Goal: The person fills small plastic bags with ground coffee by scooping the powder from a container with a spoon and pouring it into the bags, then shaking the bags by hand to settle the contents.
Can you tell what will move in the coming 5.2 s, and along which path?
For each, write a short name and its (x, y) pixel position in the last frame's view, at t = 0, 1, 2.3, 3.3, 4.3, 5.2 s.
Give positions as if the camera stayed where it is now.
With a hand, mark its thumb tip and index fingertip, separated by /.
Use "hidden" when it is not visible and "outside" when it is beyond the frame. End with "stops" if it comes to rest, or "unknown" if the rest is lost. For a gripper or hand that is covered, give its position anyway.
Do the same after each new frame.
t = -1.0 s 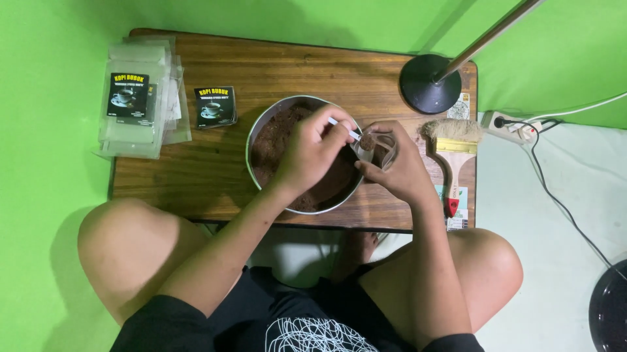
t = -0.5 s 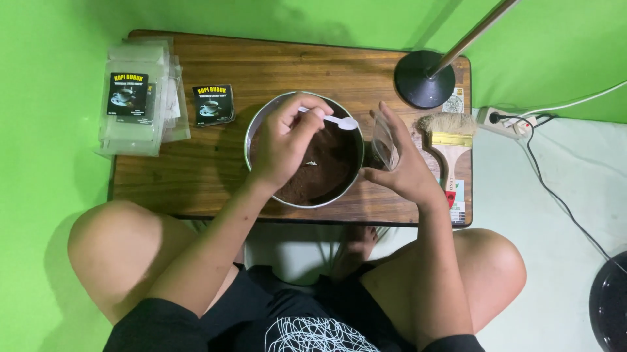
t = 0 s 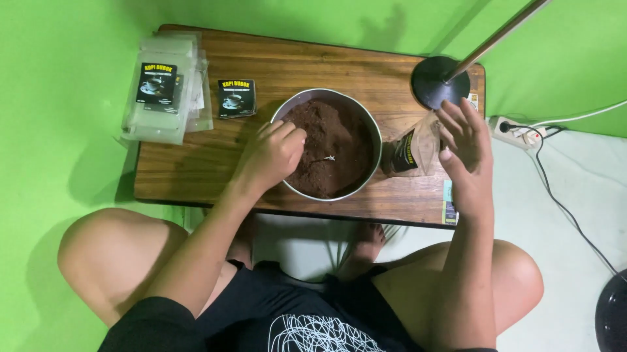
small metal spoon: (328, 157) (330, 160) hidden (332, 146) (328, 146) (325, 143)
left hand: (303, 137)/(301, 143) (305, 146)/(305, 150) (314, 123)/(317, 124) (309, 144)/(314, 147) (311, 145)/(313, 147) (304, 135)/(312, 135)
right hand: (436, 153)/(461, 99) (332, 168)/(333, 159) (343, 120)/(341, 117) (339, 156)/(340, 149) (336, 155)/(336, 148) (336, 148)/(333, 141)

